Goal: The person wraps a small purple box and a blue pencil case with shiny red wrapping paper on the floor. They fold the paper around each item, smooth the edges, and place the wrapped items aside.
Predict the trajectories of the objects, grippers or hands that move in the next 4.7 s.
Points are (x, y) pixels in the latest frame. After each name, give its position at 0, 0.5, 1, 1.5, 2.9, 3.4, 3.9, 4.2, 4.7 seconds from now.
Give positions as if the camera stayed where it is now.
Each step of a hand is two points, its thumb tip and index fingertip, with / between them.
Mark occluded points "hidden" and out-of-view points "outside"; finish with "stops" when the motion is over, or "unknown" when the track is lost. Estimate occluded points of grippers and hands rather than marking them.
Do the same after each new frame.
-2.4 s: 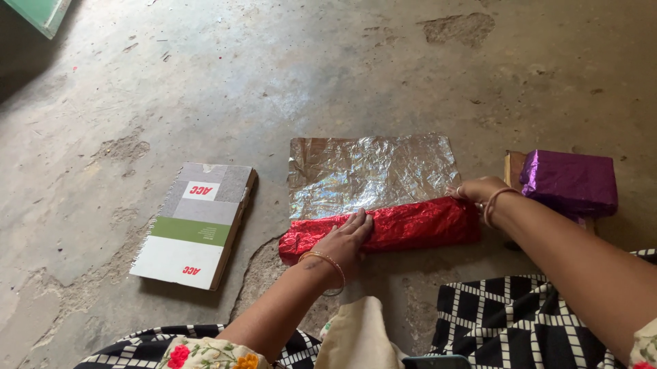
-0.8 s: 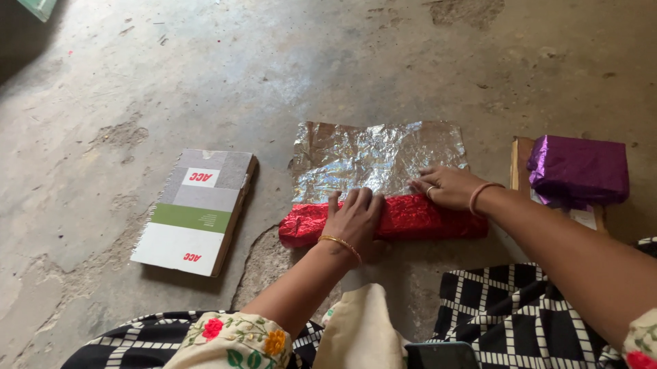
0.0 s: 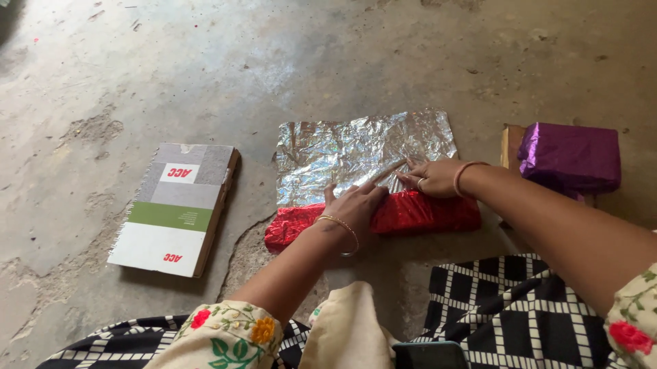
left hand: (378, 233)/(385, 189) (380, 233)/(385, 187) (350, 239)/(356, 196) (336, 229)/(355, 192) (358, 260)/(342, 191) (318, 204)/(291, 191) (326, 206)/(277, 161) (314, 193)/(280, 157) (301, 178)/(305, 186)
right hand: (405, 182)/(394, 174) (394, 186)/(399, 179) (390, 187)/(402, 179) (393, 187)/(395, 172) (364, 199)/(365, 183) (362, 200)/(364, 185) (367, 200)/(362, 184) (361, 200)/(363, 181) (361, 200)/(363, 184)

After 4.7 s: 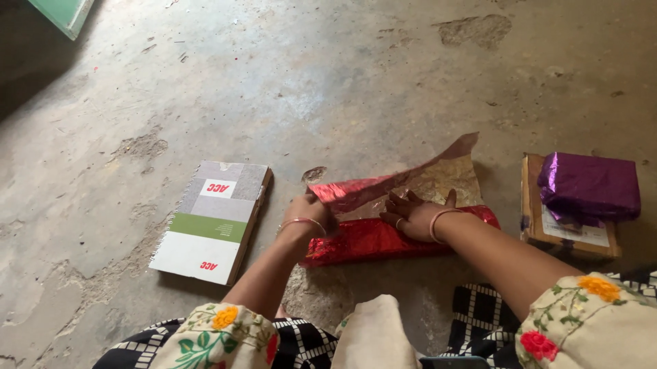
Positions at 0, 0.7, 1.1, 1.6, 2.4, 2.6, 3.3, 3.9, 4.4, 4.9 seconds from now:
shiny red foil wrapping paper bundle: (396, 217) (400, 211) (397, 209) (400, 211) (402, 211) (403, 212) (400, 208) stops
left hand: (329, 195)/(332, 203) (375, 249)/(376, 222) (378, 249)/(379, 221) (371, 268)/(378, 220) (364, 279)/(370, 225) (363, 273)/(377, 218) (361, 255)/(377, 216) (359, 243)/(374, 212) (369, 231)/(365, 209) (352, 241)/(358, 209)
right hand: (386, 218)/(387, 203) (389, 215)/(388, 200) (397, 220)/(396, 184) (438, 241)/(423, 204) (458, 245)/(426, 212) (457, 239)/(424, 209) (444, 247)/(423, 210) (430, 252)/(422, 211) (436, 236)/(425, 209) (444, 231)/(422, 200)

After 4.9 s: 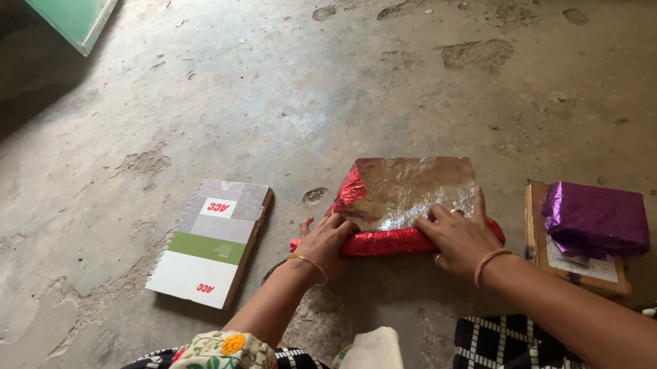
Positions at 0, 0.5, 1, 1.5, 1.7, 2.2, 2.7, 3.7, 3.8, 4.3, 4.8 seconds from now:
shiny red foil wrapping paper bundle: (398, 225) (397, 226) (396, 238) (393, 243) (391, 241) (389, 232) (397, 229) stops
left hand: (349, 262)/(356, 230) (338, 257)/(345, 233) (346, 283)/(344, 252) (340, 286)/(340, 238) (344, 286)/(334, 227) (341, 244)/(330, 229) (346, 244)/(362, 239) (388, 271)/(371, 221) (381, 269)/(370, 219) (401, 260)/(399, 211) (398, 264)/(402, 214)
right hand: (441, 256)/(420, 223) (453, 253)/(439, 227) (447, 262)/(439, 240) (438, 254)/(433, 230) (434, 250)/(430, 225) (426, 240)/(423, 211) (424, 250)/(397, 225) (415, 260)/(400, 227) (411, 251)/(399, 224) (430, 206)/(437, 202) (425, 209)/(441, 201)

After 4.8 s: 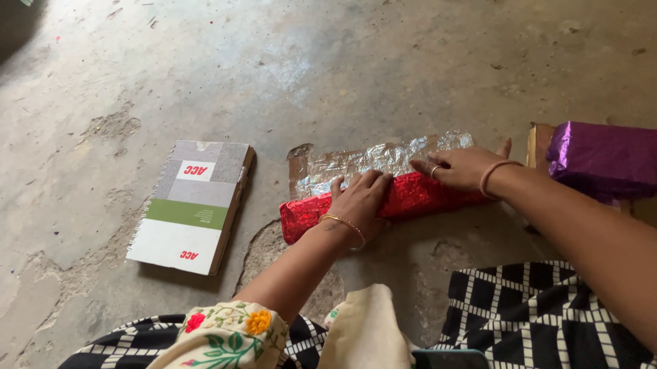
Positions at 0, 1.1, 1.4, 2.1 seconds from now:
left hand: (387, 225)/(390, 173) (437, 235)/(425, 168) (436, 234)/(434, 172) (427, 231)/(428, 178)
right hand: (414, 166)/(432, 157) (414, 159)/(432, 173) (415, 161)/(433, 172) (413, 160)/(426, 164)

